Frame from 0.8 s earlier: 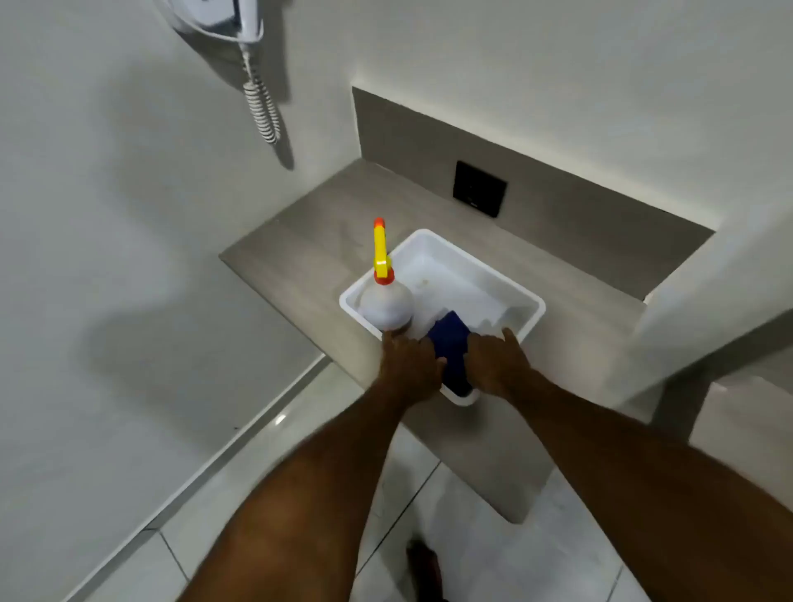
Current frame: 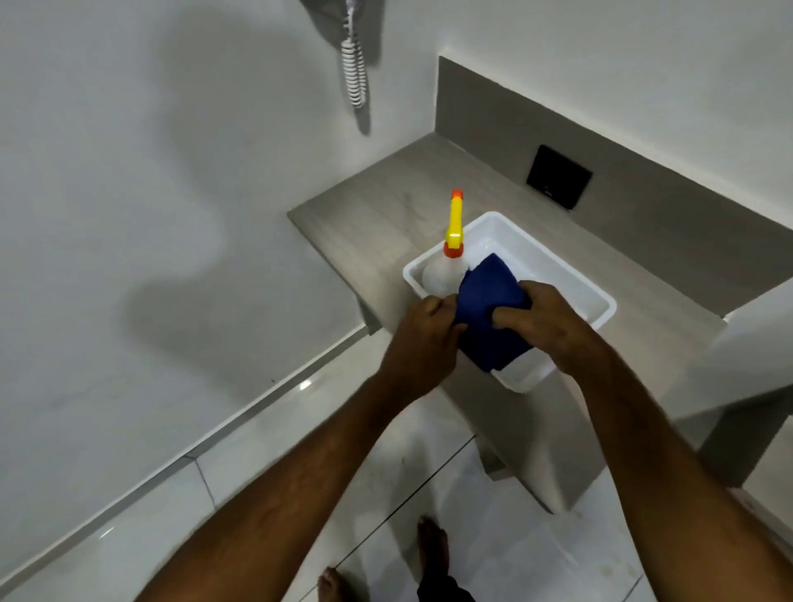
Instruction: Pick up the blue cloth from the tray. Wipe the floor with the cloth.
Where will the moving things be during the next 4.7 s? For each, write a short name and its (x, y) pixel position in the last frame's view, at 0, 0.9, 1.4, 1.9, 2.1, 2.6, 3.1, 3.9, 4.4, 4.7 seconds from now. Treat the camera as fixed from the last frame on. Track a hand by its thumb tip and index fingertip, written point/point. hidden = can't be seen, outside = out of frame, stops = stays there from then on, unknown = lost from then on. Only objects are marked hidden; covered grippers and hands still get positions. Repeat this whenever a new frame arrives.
blue cloth: (492, 312) (382, 457) (403, 464) (391, 459) (385, 489) (378, 500) (392, 486) (393, 479) (401, 468) (378, 492)
left hand: (463, 320)/(463, 308) (324, 482)/(306, 453) (367, 514)/(346, 475) (363, 523)/(342, 469) (359, 511)/(332, 464) (356, 513)/(330, 462) (357, 511)/(332, 461) (357, 511)/(328, 464) stops
right hand: (485, 316)/(498, 296) (382, 467)/(388, 451) (410, 474)/(408, 452) (389, 464)/(391, 445) (387, 499)/(379, 478) (389, 506)/(370, 499) (401, 492)/(385, 479) (389, 497)/(393, 468) (395, 482)/(401, 456) (381, 503)/(372, 486)

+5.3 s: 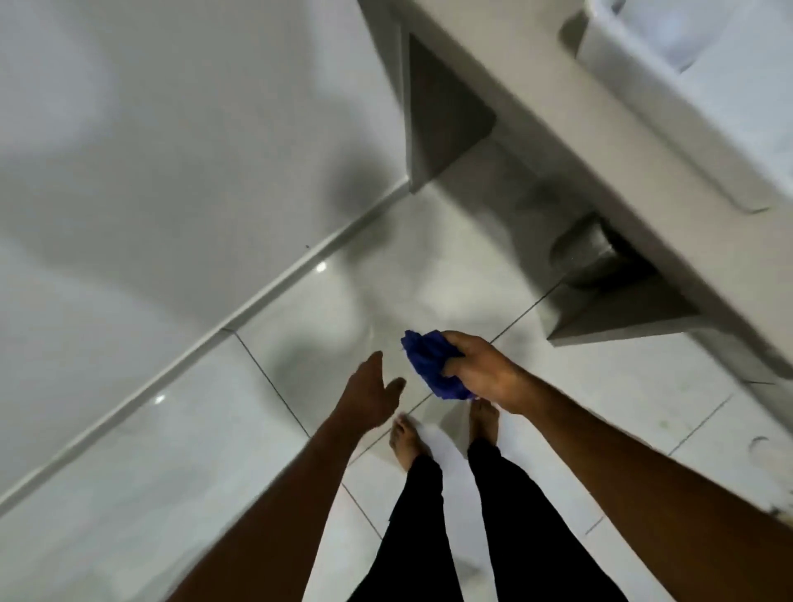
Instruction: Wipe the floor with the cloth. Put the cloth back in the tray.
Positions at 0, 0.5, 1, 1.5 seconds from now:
blue cloth: (436, 362) (543, 341) outside (788, 121)
left hand: (400, 380)/(377, 352) (502, 333)/(500, 330) outside/(780, 95) (762, 118)/(745, 101)
right hand: (450, 376)/(428, 356) (549, 371)/(549, 299) outside outside

